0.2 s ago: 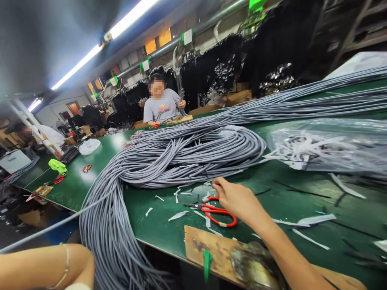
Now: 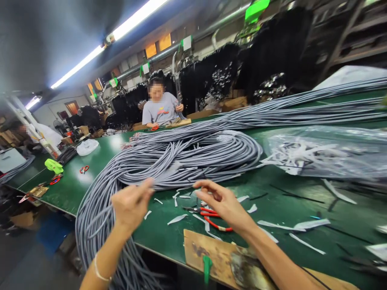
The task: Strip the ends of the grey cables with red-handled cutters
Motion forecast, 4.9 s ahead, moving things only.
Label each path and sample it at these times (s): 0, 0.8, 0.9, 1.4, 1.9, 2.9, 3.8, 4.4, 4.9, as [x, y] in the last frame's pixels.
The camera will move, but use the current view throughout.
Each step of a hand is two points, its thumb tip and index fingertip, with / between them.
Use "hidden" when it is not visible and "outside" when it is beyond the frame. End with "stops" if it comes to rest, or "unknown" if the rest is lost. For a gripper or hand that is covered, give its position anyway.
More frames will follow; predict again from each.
long thin black tube: [313, 276] [294, 255] [291, 252] [282, 245] [282, 244] [288, 252] [281, 246] [271, 239] [288, 250]
right hand: [194, 189]/[192, 188] [198, 183]/[198, 185] [201, 182]/[198, 181] [201, 185]/[201, 199] [201, 185]/[204, 202] [201, 186]/[203, 199] [199, 185]/[205, 203] [190, 195]/[196, 210] [202, 188]/[198, 194]

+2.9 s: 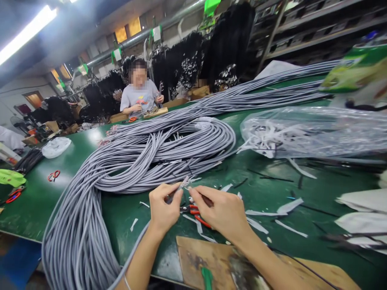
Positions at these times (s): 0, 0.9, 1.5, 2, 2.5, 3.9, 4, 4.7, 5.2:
grey cable: [143, 234] [141, 235] [134, 237] [146, 236] [132, 251] [132, 255] stops
long thin black tube: [299, 263] [294, 260] [290, 259] [298, 260] [313, 268] [314, 266] [314, 266] [310, 264] [315, 266]
left hand: [180, 189]/[185, 184] [180, 190]/[185, 184] [174, 188]/[179, 185] [186, 193]/[189, 190] [189, 191]/[191, 202] [192, 192]/[190, 203] [192, 191]/[190, 202] [191, 191]/[190, 203] [189, 191]/[188, 205]
right hand: [190, 188]/[192, 200] [189, 187]/[196, 206] [182, 205]/[188, 219] [192, 190]/[187, 195] [193, 187]/[187, 185] [185, 190]/[192, 195] [185, 189]/[192, 193] [191, 189]/[194, 180] [190, 186]/[189, 175]

